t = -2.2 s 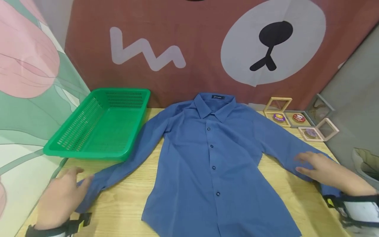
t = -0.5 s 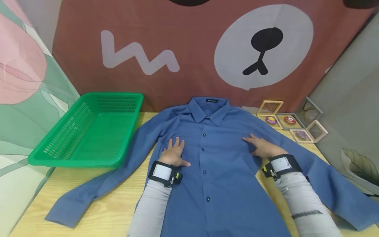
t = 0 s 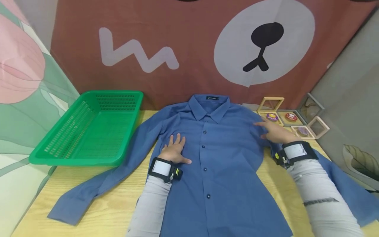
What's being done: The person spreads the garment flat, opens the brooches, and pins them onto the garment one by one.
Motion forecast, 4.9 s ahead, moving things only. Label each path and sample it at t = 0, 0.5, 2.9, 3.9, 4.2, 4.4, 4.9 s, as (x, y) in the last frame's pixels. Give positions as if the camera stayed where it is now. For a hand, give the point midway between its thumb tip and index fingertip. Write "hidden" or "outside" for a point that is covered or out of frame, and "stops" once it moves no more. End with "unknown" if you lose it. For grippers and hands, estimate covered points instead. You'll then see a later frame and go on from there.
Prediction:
pink round brooch: (303, 132) (303, 132) (303, 132) (303, 116) (288, 113) (273, 113) (249, 121)
right hand: (259, 131) (282, 115) (309, 131) (307, 114) (294, 110) (278, 110) (253, 115)

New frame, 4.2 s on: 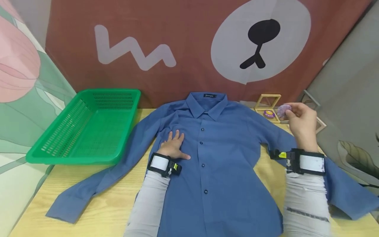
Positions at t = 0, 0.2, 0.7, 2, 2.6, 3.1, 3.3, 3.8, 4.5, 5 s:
pink round brooch: (284, 111) (269, 111) (245, 119) (217, 130) (211, 129) (207, 129) (206, 129) (208, 130) (208, 131) (206, 136)
right hand: (290, 107) (274, 107) (249, 113) (222, 126) (215, 129) (210, 133) (210, 133) (216, 129) (208, 138) (207, 143)

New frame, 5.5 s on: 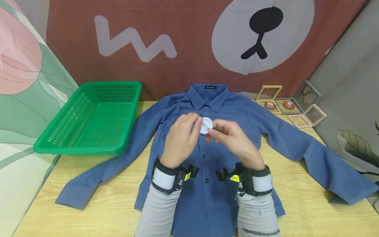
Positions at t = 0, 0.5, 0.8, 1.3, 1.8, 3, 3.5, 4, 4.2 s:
right hand: (208, 133) (211, 126) (213, 123) (216, 119) (214, 119) (206, 122) (209, 119) stops

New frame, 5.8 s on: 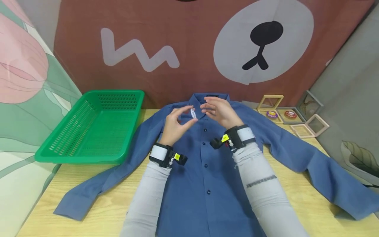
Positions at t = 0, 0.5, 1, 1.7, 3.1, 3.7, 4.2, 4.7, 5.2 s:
pink round brooch: (193, 114) (191, 118) (190, 122) (190, 127) stops
left hand: (197, 113) (194, 117) (194, 122) (192, 126) (195, 127) stops
right hand: (206, 99) (195, 110) (198, 121) (198, 130) stops

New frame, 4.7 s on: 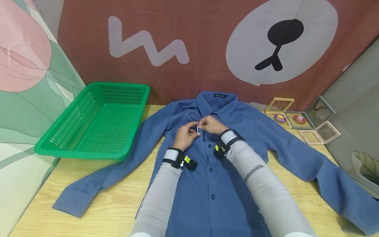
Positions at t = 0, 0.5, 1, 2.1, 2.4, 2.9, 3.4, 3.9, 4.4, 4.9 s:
right hand: (201, 128) (201, 129) (201, 127) (201, 129) (214, 127) (234, 135) (237, 130) (237, 129) (238, 129) (248, 119)

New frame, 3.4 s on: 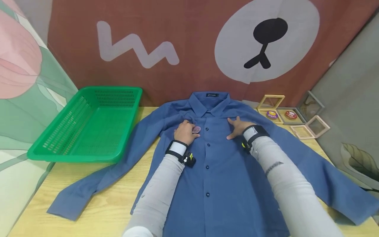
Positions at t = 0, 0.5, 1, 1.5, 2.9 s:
left hand: (200, 130) (192, 134) unknown
right hand: (230, 128) (230, 127) (231, 127) (240, 117) unknown

